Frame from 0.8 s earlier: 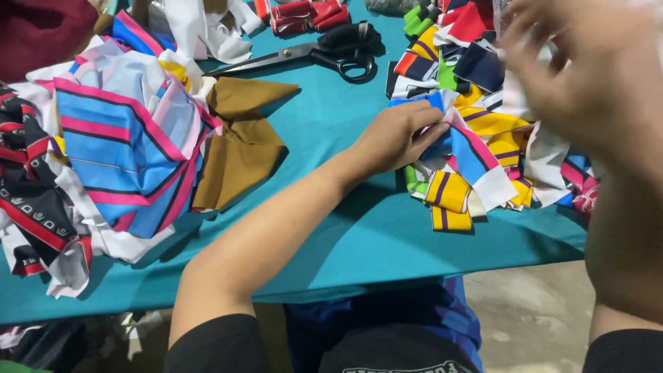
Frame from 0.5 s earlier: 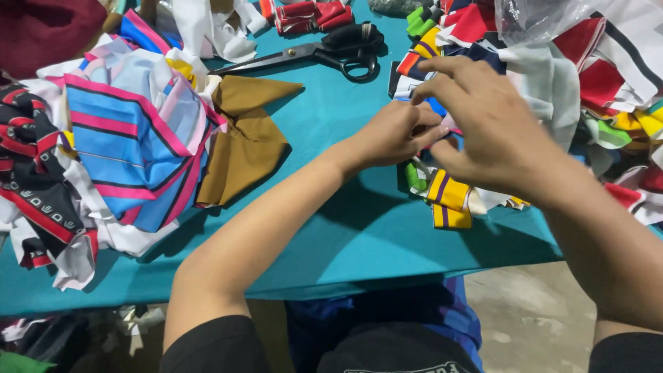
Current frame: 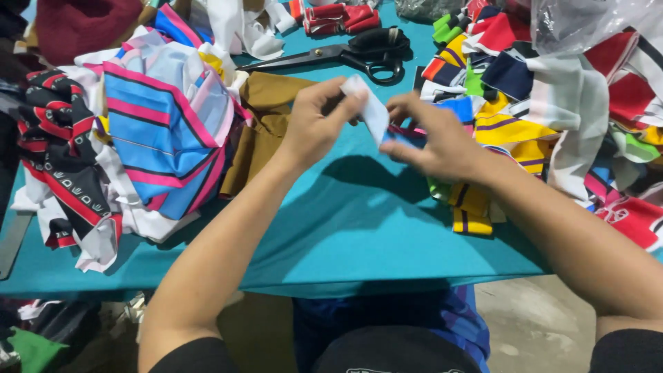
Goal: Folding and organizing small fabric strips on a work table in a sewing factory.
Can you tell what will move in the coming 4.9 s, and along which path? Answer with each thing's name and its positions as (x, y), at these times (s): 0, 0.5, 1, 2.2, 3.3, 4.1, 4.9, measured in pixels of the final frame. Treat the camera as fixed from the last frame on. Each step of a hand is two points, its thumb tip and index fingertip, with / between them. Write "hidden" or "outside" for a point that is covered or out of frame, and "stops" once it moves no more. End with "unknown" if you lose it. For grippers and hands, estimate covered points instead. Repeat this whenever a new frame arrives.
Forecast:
blue, pink and white fabric strip: (379, 122) (401, 109) (392, 107) (396, 128) (370, 148) (384, 138) (374, 126)
blue fabric piece with pink and black stripe: (456, 110) hidden hidden (520, 96) (496, 107) stops
left hand: (364, 97)/(363, 113) (304, 79)/(317, 93) (332, 90)/(319, 64) (310, 80)/(307, 56) (353, 119)/(386, 93) (371, 130)/(391, 102) (349, 100)/(366, 116)
right hand: (384, 151)/(385, 117) (440, 143)/(442, 139) (409, 107)/(400, 112) (508, 140)/(522, 96) (402, 111)/(391, 113) (399, 123)/(391, 118) (388, 136)/(385, 117)

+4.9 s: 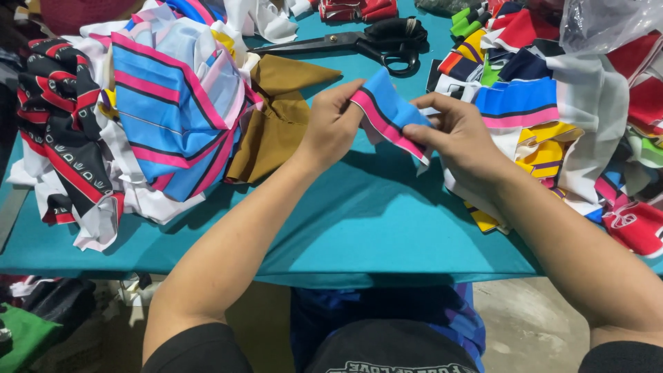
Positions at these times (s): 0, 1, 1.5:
blue, pink and white fabric strip: (390, 117) (388, 123) (374, 155)
left hand: (366, 89)/(382, 107) (358, 115)/(370, 57) (369, 140)/(382, 135)
right hand: (403, 129)/(401, 109) (406, 135)/(406, 129) (394, 150)/(393, 143)

